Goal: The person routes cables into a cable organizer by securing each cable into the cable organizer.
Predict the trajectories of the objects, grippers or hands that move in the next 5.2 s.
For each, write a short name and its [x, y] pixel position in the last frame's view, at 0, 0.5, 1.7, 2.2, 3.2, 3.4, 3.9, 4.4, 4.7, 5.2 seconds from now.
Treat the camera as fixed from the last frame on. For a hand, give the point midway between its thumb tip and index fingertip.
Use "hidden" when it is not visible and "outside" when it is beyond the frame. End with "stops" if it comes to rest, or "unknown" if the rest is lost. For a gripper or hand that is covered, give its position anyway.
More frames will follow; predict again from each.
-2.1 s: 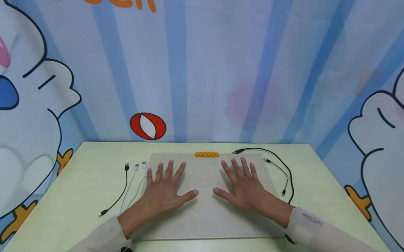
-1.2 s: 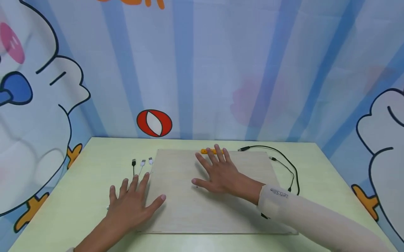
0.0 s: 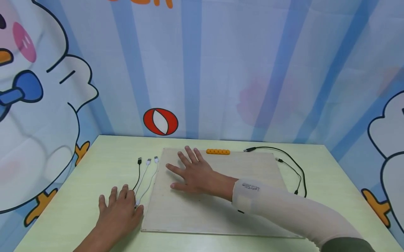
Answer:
short white USB cable: [151, 181] [151, 181] [151, 181] [151, 181] [151, 181] [149, 182] [148, 181] [148, 181] [152, 183] [164, 180]
left hand: [142, 198] [143, 196] [142, 194] [141, 195] [141, 195] [142, 194] [143, 194] [143, 197] [149, 194] [163, 193]
right hand: [171, 171] [163, 173] [160, 162] [161, 159] [159, 160] [158, 160] [155, 161] [155, 161] [161, 160] [172, 158]

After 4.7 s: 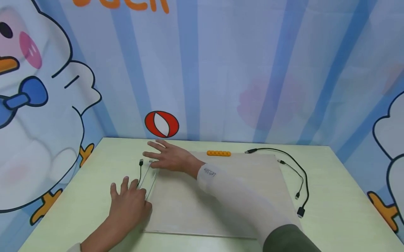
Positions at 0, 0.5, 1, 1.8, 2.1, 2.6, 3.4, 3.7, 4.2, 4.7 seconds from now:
short white USB cable: [153, 184] [164, 182] [176, 179] [188, 174] [193, 170] [199, 166] [207, 164] [209, 164] [211, 165] [212, 164]
left hand: [150, 196] [163, 194] [175, 191] [186, 185] [190, 181] [198, 177] [205, 174] [207, 172] [209, 174] [211, 175]
right hand: [162, 162] [174, 160] [182, 158] [194, 151] [198, 149] [203, 146] [207, 148] [210, 146] stops

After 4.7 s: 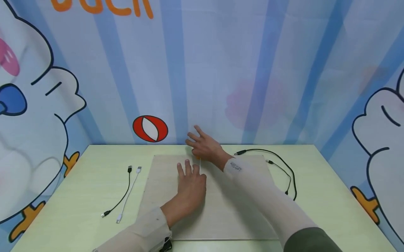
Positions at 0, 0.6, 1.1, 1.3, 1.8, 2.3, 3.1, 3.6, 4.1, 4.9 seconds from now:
short white USB cable: [200, 167] [195, 165] [193, 165] [193, 167] [195, 173] [200, 176] stops
left hand: [201, 178] [202, 179] [201, 178] [199, 178] [197, 179] [190, 181] [181, 186] [172, 188] [159, 191] [139, 197]
right hand: [201, 149] [199, 149] [200, 149] [200, 149] [197, 148] [192, 149] [182, 155] [172, 158] [164, 162] [157, 163]

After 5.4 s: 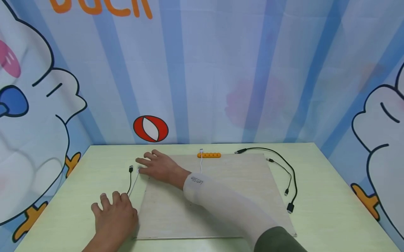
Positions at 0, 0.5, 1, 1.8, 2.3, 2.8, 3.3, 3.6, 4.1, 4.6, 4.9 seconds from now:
flat white USB cable: [131, 190] [131, 190] [130, 194] [131, 195] [134, 194] [143, 193] [151, 190] [155, 190] [162, 188] [171, 184] [173, 183]
left hand: [133, 201] [128, 205] [127, 207] [128, 207] [131, 203] [140, 199] [149, 196] [152, 196] [159, 195] [166, 194] [169, 192]
right hand: [150, 167] [146, 170] [145, 169] [146, 168] [149, 166] [156, 164] [162, 161] [166, 161] [172, 160] [177, 159] [179, 158]

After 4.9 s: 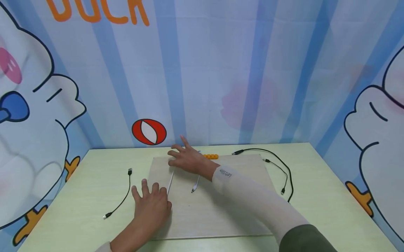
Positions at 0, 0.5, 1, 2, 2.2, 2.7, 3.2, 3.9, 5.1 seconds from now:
flat white USB cable: [170, 181] [174, 179] [182, 176] [191, 172] [192, 171] [195, 169] [198, 168] [197, 166] [194, 167]
left hand: [167, 194] [173, 192] [179, 190] [189, 187] [191, 185] [195, 184] [199, 181] [202, 178] [204, 178]
right hand: [177, 160] [180, 158] [185, 156] [192, 154] [194, 153] [196, 153] [200, 152] [202, 150] [204, 149]

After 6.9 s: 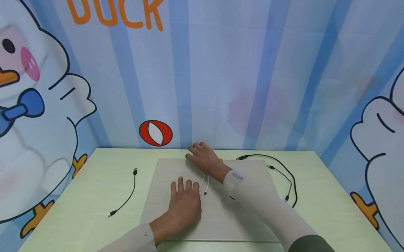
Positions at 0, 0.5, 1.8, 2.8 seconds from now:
left hand: [197, 187] [189, 182] [167, 184] [141, 195]
right hand: [192, 155] [184, 159] [164, 163] [151, 170]

